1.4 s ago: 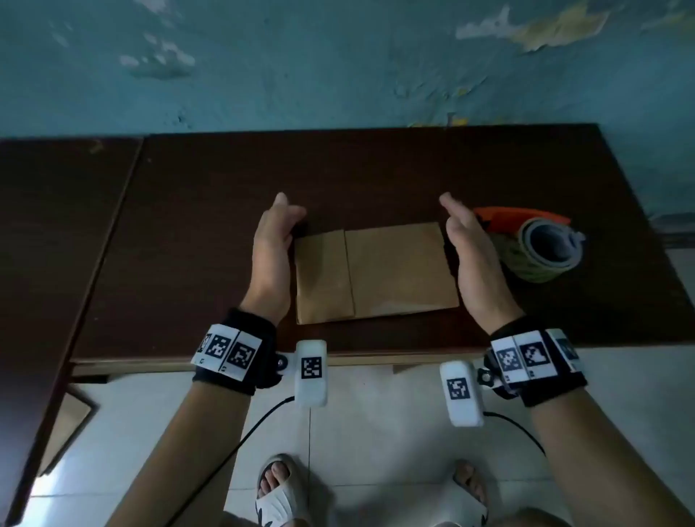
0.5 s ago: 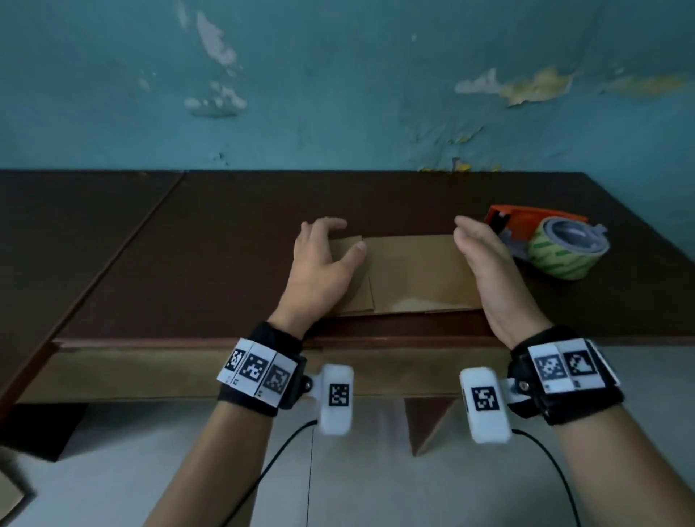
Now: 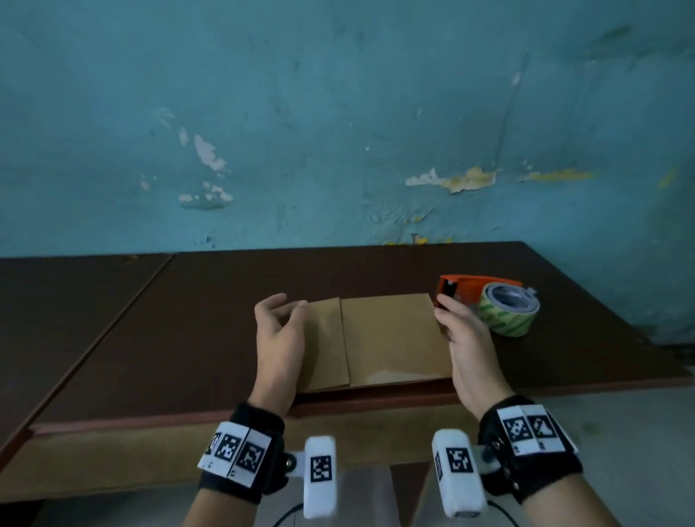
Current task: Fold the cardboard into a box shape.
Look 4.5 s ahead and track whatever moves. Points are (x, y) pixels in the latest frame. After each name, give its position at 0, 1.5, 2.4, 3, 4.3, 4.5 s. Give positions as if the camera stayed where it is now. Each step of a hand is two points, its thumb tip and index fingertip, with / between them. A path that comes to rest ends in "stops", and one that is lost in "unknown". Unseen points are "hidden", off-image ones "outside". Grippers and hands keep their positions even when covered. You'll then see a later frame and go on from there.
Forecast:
small brown cardboard box: (375, 342) (384, 332) (380, 330) (376, 327) (381, 332) (379, 332)
left hand: (301, 299)/(285, 292) (328, 293)/(314, 256) (319, 298)/(335, 289) (347, 296)/(377, 275) (344, 288)/(378, 289) (343, 278)/(375, 289)
right hand: (438, 309)/(436, 292) (446, 284)/(428, 269) (430, 288)/(426, 272) (432, 285)/(424, 273) (446, 286)/(401, 295) (448, 289)/(401, 296)

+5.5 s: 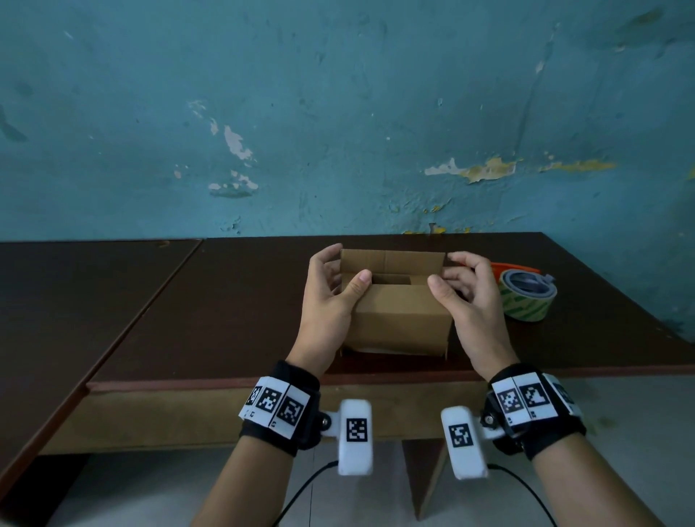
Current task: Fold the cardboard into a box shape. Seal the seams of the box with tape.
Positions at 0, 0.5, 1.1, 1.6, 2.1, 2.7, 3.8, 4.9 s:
small brown cardboard box: (395, 309) (396, 313) (396, 312) (398, 311) (396, 312) (395, 315) (408, 318) (396, 320)
orange tape dispenser with tape roll: (519, 289) (519, 289) (519, 289) (519, 289) (494, 287) (527, 267) (385, 228) (362, 244)
left hand: (368, 272)/(344, 247) (365, 271)/(354, 278) (363, 278)/(359, 268) (363, 284)/(361, 273) (364, 284)/(365, 273) (363, 283)/(367, 274) (377, 289)/(379, 281) (311, 263)/(333, 269)
right hand: (431, 279)/(447, 257) (431, 279)/(435, 278) (432, 279)/(438, 280) (499, 262)/(502, 254) (517, 285)/(531, 297) (550, 295)/(547, 293) (426, 246)/(415, 226) (411, 253)/(407, 237)

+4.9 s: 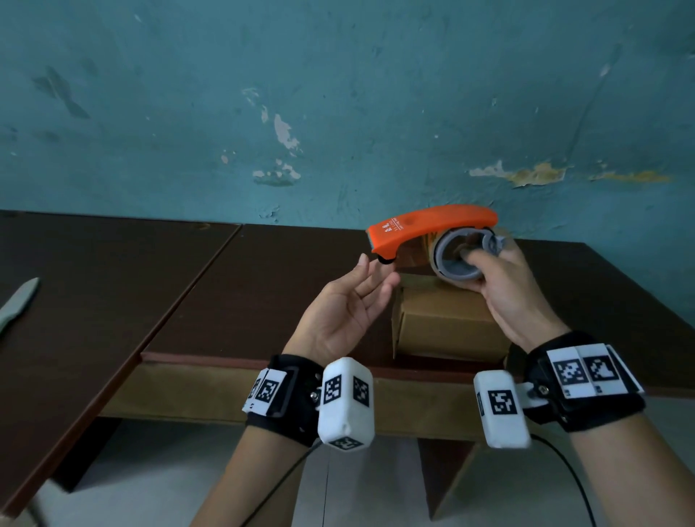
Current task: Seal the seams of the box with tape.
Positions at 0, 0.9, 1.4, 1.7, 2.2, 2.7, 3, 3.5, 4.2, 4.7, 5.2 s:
small brown cardboard box: (448, 319) (448, 319) (448, 319) (448, 319) (448, 319) (453, 316) (457, 319) (462, 322) (461, 330) stops
orange tape dispenser with tape roll: (443, 239) (435, 257) (435, 262) (435, 262) (431, 263) (442, 263) (451, 265) (462, 270) (465, 280) stops
left hand: (366, 256)/(385, 262) (371, 301)/(376, 292) (360, 307)/(369, 293) (367, 308)/(362, 299) (383, 305)/(372, 301) (395, 307)/(381, 303) (398, 306)/(384, 303) (399, 308)/(385, 301) (411, 323)/(394, 317) (408, 321)/(386, 309) (409, 320)/(383, 299)
right hand: (464, 253)/(460, 237) (451, 268)/(448, 252) (451, 268)/(450, 251) (448, 266)/(450, 249) (447, 269)/(449, 248) (456, 264)/(455, 247) (467, 266)/(465, 252) (471, 275)/(469, 262) (473, 280)/(473, 267) stops

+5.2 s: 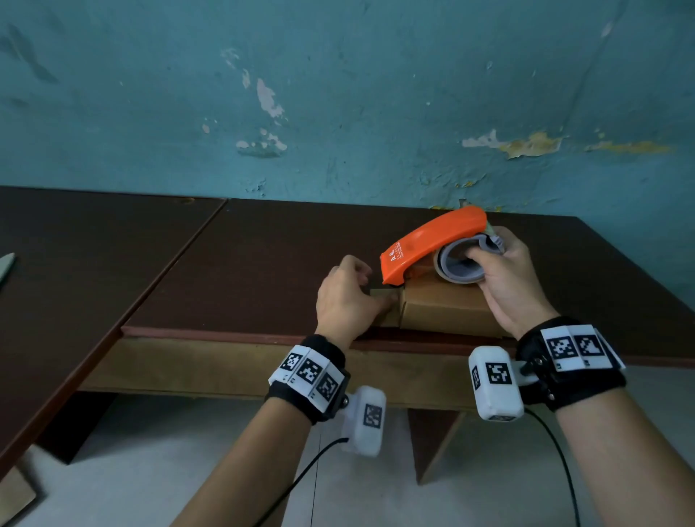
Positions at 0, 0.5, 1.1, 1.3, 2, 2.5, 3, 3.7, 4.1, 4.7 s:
small brown cardboard box: (445, 302) (448, 301) (447, 302) (450, 303) (457, 305) (460, 303) (461, 304) (460, 305) (462, 305) (468, 300)
orange tape dispenser with tape roll: (447, 244) (448, 244) (448, 243) (449, 244) (453, 249) (482, 250) (494, 250) (512, 253) stops
left hand: (395, 292)/(369, 272) (419, 305)/(409, 271) (440, 275)/(381, 265) (425, 286)/(375, 255) (437, 301)/(399, 257) (431, 301)/(400, 262) (431, 303)/(400, 264) (432, 300)/(402, 260) (433, 294)/(429, 277) (425, 282)/(442, 253)
right hand: (461, 252)/(466, 239) (460, 250)/(466, 235) (462, 250)/(467, 236) (463, 254)/(470, 239) (464, 270)/(476, 242) (497, 271)/(506, 239) (512, 267)/(507, 229) (532, 271)/(525, 235) (539, 269)/(526, 238) (544, 271)/(534, 235)

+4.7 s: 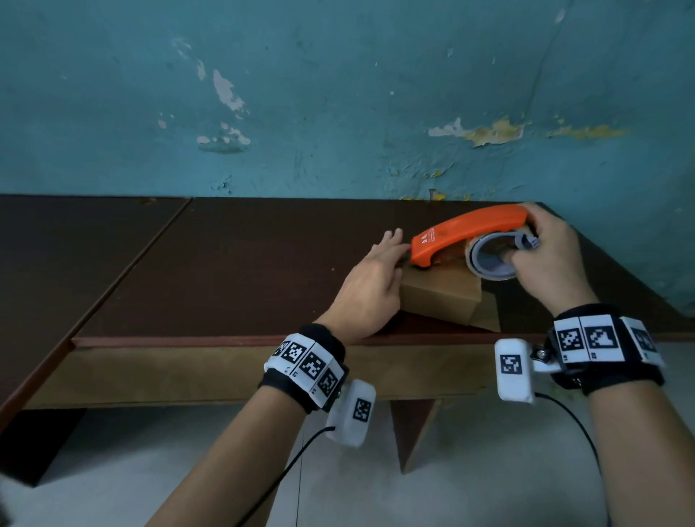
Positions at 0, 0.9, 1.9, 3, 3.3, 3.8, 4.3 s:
small brown cardboard box: (434, 289) (432, 294) (430, 294) (429, 296) (429, 297) (418, 294) (400, 292)
orange tape dispenser with tape roll: (480, 238) (470, 238) (491, 227) (488, 232) (483, 231) (472, 234) (461, 233)
left hand: (392, 273)/(408, 243) (442, 293)/(406, 242) (441, 310)/(399, 266) (437, 312)/(411, 232) (437, 309)/(411, 241) (420, 298)/(394, 250) (455, 282)/(410, 254)
right hand: (507, 256)/(495, 221) (488, 239)/(507, 224) (504, 248)/(502, 240) (503, 245)/(500, 241) (509, 246)/(501, 237) (488, 256)/(484, 246) (473, 254)/(470, 250)

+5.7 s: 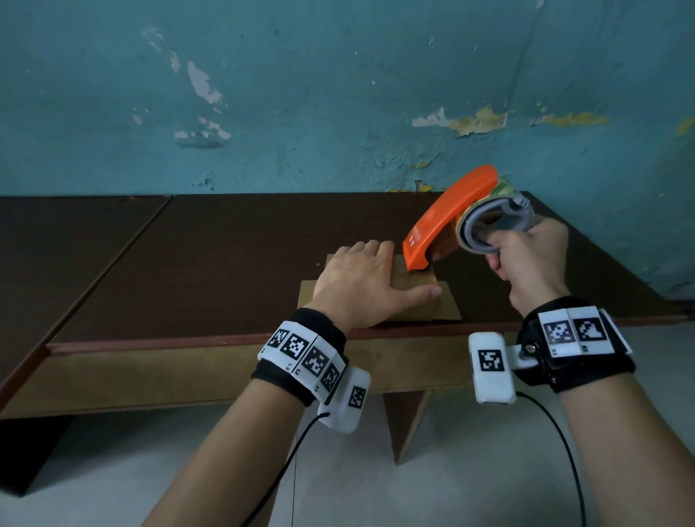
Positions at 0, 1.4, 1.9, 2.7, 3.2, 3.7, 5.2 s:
orange tape dispenser with tape roll: (470, 215) (463, 212) (461, 211) (506, 212) (500, 224) (500, 223) (490, 236)
left hand: (436, 287)/(391, 261) (443, 294)/(399, 270) (447, 307)/(398, 269) (443, 304)/(398, 265) (444, 304)/(416, 232) (445, 302)/(438, 227) (442, 301)/(414, 242)
right hand: (484, 235)/(489, 229) (465, 224)/(469, 228) (458, 228)/(453, 228) (517, 235)/(519, 231) (515, 250)/(512, 245) (493, 234)/(495, 237) (517, 261)/(504, 255)

